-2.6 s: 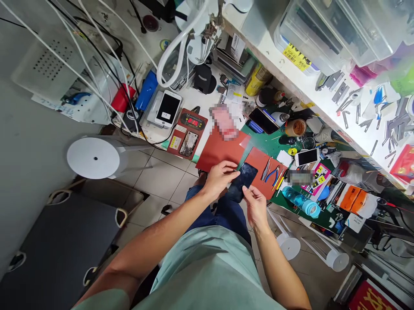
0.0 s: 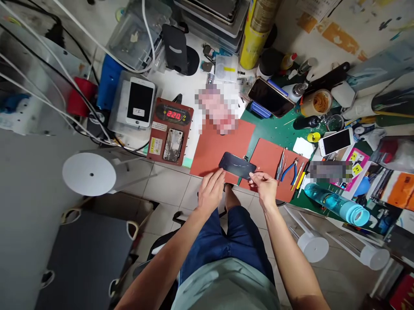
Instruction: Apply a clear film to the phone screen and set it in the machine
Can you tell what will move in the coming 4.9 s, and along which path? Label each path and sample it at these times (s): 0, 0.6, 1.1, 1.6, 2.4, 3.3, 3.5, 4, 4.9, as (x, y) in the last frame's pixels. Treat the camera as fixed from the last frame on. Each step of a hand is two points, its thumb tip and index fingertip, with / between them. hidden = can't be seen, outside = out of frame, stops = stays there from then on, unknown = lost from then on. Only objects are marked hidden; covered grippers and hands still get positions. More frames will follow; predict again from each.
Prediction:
clear film sheet: (240, 167) (242, 167) (240, 167) (241, 171) (255, 244) outside outside outside outside
left hand: (224, 180)/(226, 173) (226, 181)/(226, 168) (225, 182)/(226, 169) (225, 185)/(225, 176) (237, 226)/(234, 201) (234, 249)/(221, 216) (239, 253)/(223, 217) (244, 251)/(229, 218) (281, 269)/(273, 260)
right hand: (250, 172)/(253, 176) (251, 173)/(252, 176) (250, 174)/(252, 177) (252, 180)/(253, 179) (272, 222)/(267, 215) (298, 263)/(284, 246) (306, 270)/(289, 248) (316, 277)/(297, 258) (286, 272)/(274, 269)

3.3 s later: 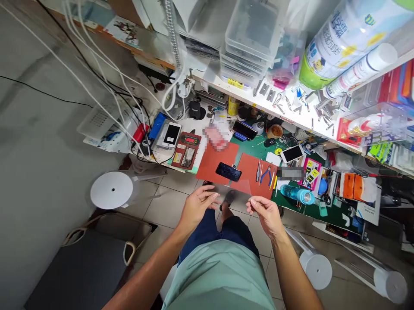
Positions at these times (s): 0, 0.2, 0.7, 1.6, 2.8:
clear film sheet: (233, 201) (236, 201) (239, 201) (237, 200) (197, 195)
left hand: (220, 193)/(215, 188) (222, 194)/(216, 188) (225, 196)/(219, 190) (241, 201)/(241, 204) (185, 193)/(185, 196)
right hand: (252, 202)/(249, 201) (254, 202)/(250, 201) (257, 202)/(253, 203) (245, 204)/(242, 210) (234, 180)/(232, 166)

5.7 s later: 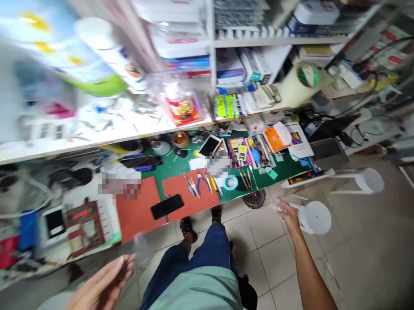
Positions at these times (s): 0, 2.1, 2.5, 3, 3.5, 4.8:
clear film sheet: (141, 250) (84, 303) (93, 291) (98, 293) (102, 290) (86, 302)
small white wipe: hidden (156, 145) (170, 193) (171, 210) (171, 201) (158, 209)
left hand: (126, 260)/(130, 255) outside outside outside outside outside
right hand: (275, 208)/(279, 205) (163, 151)/(153, 148) (173, 197)/(169, 195) (171, 223)/(166, 213) (161, 223)/(167, 205) (149, 234)/(153, 214)

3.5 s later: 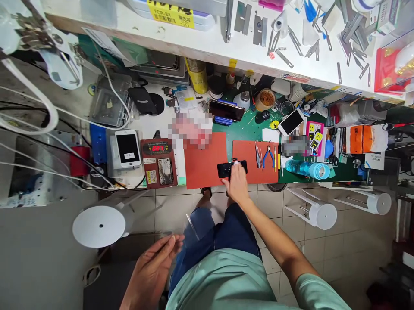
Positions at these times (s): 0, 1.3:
clear film sheet: (196, 226) (189, 233)
small white wipe: (236, 163) (221, 166)
left hand: (176, 240)/(173, 238) (168, 249)/(170, 246)
right hand: (224, 181)/(231, 166) (212, 187)/(216, 169)

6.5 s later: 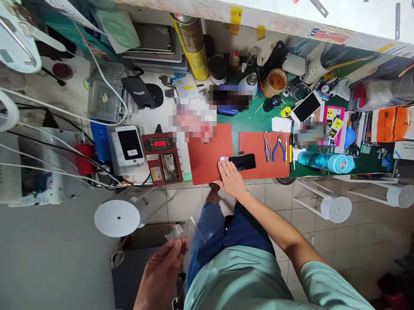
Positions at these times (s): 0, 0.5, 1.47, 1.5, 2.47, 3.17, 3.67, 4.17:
clear film sheet: (202, 227) (209, 224) (251, 230) (252, 231) (230, 238) (224, 242) (254, 236) (284, 231)
small white wipe: (223, 159) (244, 164) (278, 184) (277, 184) (252, 176) (236, 170) (357, 188) hidden
left hand: (181, 241)/(180, 243) (192, 238)/(187, 240) (243, 247)/(233, 240) (244, 249)/(233, 242) (222, 257)/(215, 256) (211, 264)/(208, 259) unknown
right hand: (214, 181)/(218, 162) (231, 182)/(238, 166) (286, 184)/(283, 181) (280, 183)/(276, 180) (252, 176)/(247, 175) (239, 177)/(231, 175) (349, 182)/(352, 181) unknown

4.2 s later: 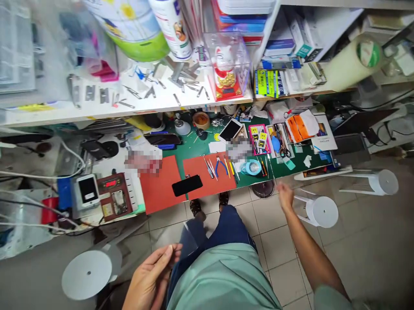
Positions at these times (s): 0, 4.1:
clear film sheet: (188, 237) (166, 228)
left hand: (176, 247)/(174, 246) (156, 230)/(158, 229)

